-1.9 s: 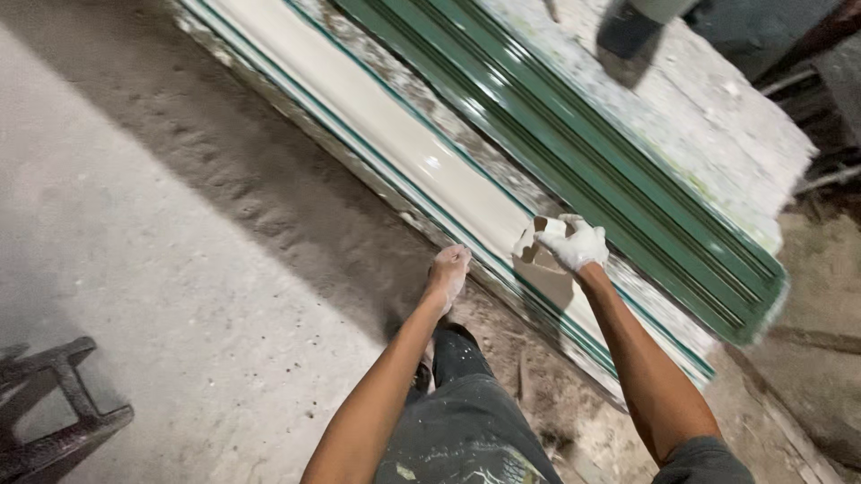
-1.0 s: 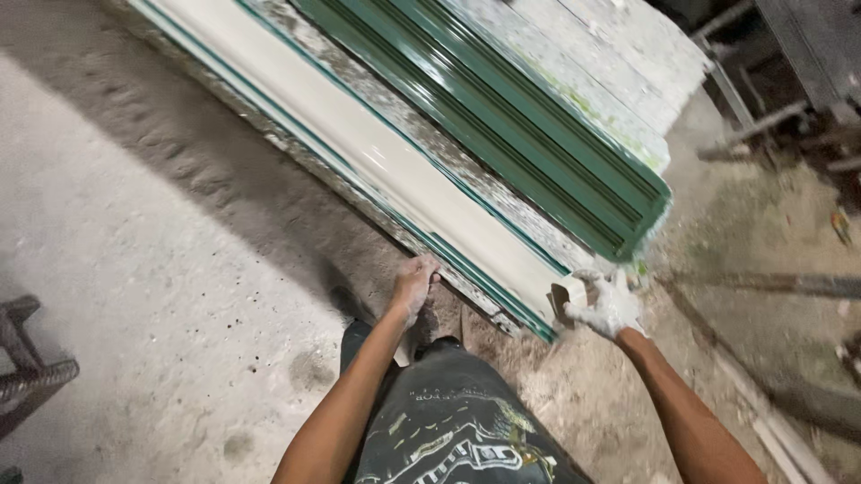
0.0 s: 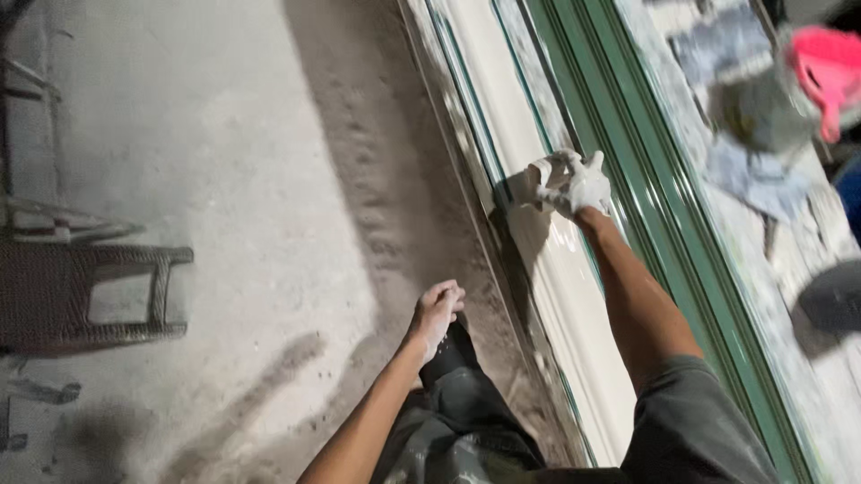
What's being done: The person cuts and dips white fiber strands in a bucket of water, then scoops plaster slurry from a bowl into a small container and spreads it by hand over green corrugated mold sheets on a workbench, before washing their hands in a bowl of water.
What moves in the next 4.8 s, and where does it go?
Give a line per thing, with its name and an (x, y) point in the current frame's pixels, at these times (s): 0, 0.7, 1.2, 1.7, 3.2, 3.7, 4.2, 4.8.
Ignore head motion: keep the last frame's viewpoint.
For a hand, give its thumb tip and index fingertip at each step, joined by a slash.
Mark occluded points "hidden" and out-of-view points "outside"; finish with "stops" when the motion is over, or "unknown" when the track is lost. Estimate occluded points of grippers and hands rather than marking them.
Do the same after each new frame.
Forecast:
small plaster-coated square container: (554, 179) outside outside outside outside stops
left hand: (453, 285)/(456, 279) (353, 53)/(360, 66) outside outside outside outside outside outside
right hand: (537, 197)/(559, 153) outside outside outside outside outside outside outside

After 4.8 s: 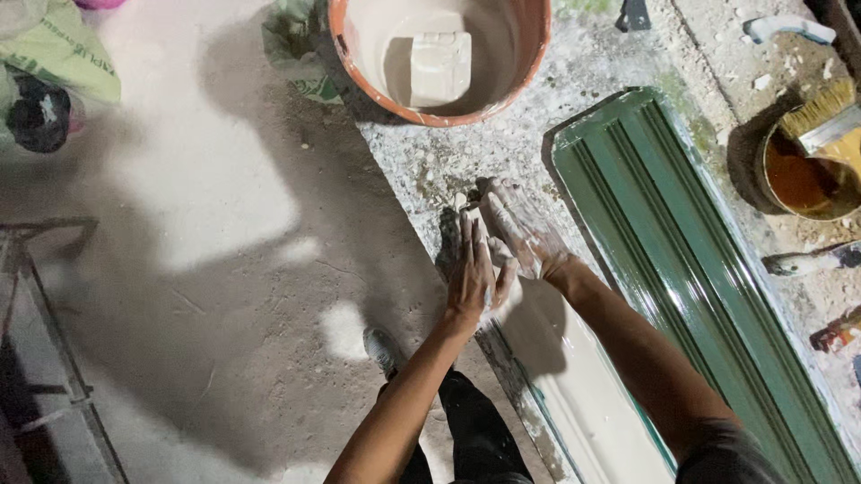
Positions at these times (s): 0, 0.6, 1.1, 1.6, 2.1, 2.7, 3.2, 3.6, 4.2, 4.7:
left hand: (511, 260)/(472, 220) (519, 252)/(473, 220) (604, 388)/(552, 347) outside outside outside outside outside outside outside
right hand: (494, 233)/(490, 194) (497, 258)/(493, 218) (574, 391)/(570, 353) outside outside outside outside outside outside outside

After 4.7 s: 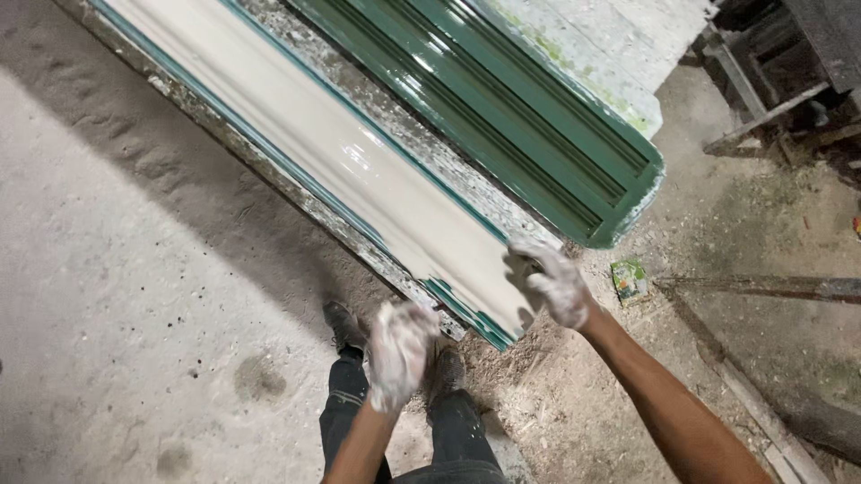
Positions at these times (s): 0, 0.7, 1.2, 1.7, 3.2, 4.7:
left hand: (387, 300)/(421, 307) (586, 323)/(616, 321) (388, 317)/(419, 311) (508, 325)/(530, 328) (446, 235)/(471, 236) outside
right hand: (536, 268)/(522, 250) (582, 362)/(586, 325) (393, 255)/(369, 213) (446, 298)/(415, 254) (508, 280)/(504, 253) outside

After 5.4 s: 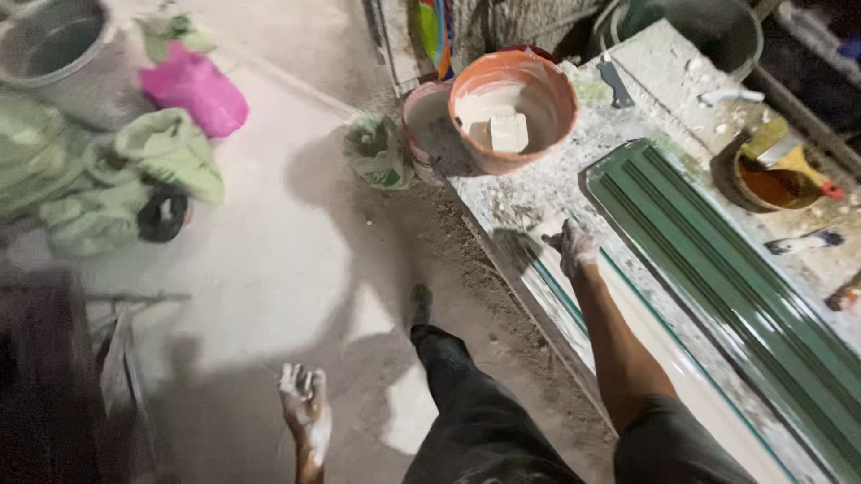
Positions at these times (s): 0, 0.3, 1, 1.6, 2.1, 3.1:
left hand: (317, 374)/(295, 368) (284, 252)/(277, 256) (386, 106)/(394, 107) (423, 155)/(425, 156) (439, 162)/(438, 157) (428, 158)/(429, 161)
right hand: (566, 216)/(564, 225) (601, 240)/(598, 245) (424, 128)/(421, 131) (405, 145)/(417, 153) (441, 155)/(432, 153) (444, 155)/(433, 152)

